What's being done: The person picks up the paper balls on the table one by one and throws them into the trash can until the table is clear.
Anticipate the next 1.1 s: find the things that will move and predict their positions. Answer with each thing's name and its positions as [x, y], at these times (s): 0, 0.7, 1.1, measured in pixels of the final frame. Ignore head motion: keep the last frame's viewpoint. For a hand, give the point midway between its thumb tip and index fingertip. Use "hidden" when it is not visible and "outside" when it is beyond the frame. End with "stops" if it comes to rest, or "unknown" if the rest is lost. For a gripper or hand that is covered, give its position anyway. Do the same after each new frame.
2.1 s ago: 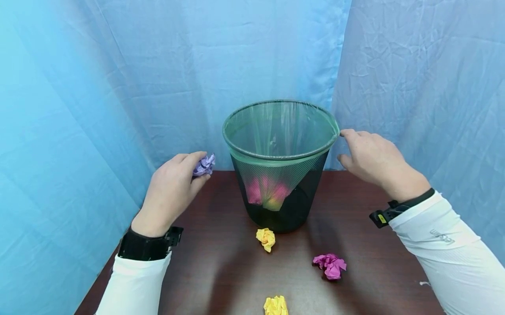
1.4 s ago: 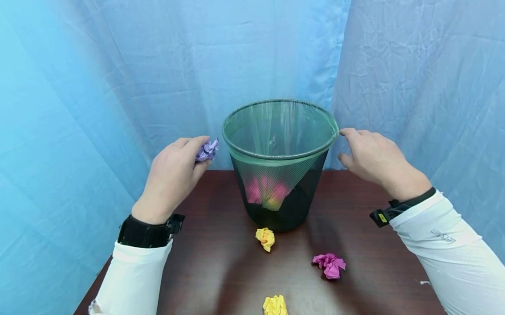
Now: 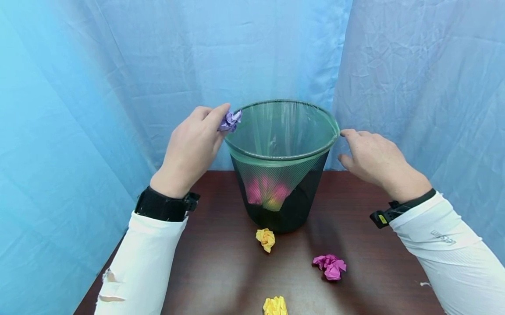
purple paper ball: [230, 121] [241, 121] [243, 124]
left hand: [230, 120] [240, 120] [242, 122]

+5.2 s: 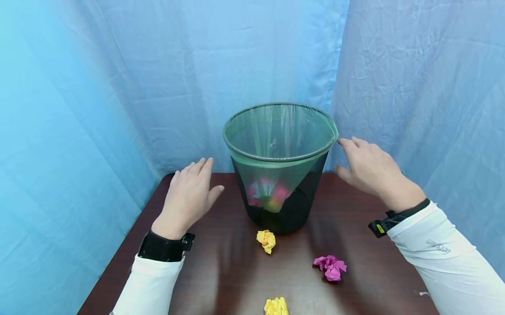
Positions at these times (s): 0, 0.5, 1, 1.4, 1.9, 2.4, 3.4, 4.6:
left hand: [218, 174] [219, 178] [221, 184] [221, 188] [222, 190] [224, 192] [224, 197] [224, 199]
right hand: [339, 154] [338, 156] [336, 162] [335, 168] [334, 175] [331, 183] [327, 203] [323, 237]

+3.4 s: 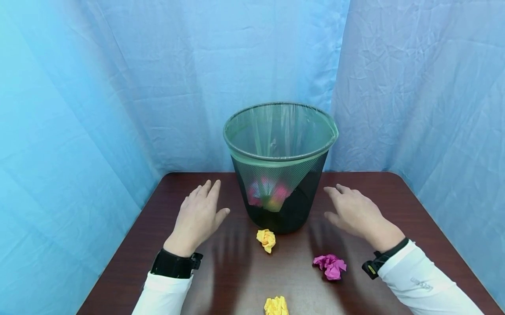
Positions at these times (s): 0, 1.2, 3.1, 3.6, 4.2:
magenta paper ball: [331, 267] [331, 267] [325, 263] [326, 254] [331, 230]
right hand: [327, 202] [323, 237] [329, 267] [329, 258] [331, 234]

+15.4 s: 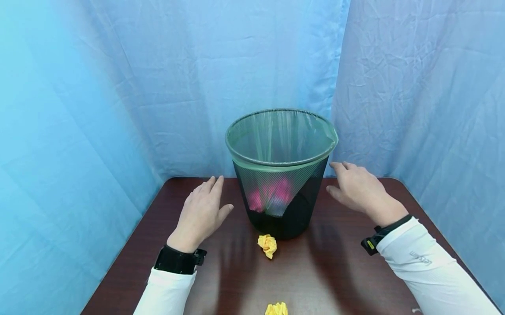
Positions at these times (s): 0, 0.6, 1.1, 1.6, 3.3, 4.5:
left hand: [228, 192] [230, 196] [231, 201] [233, 204] [256, 225] [278, 249]
right hand: [331, 175] [329, 181] [328, 186] [324, 191] unknown

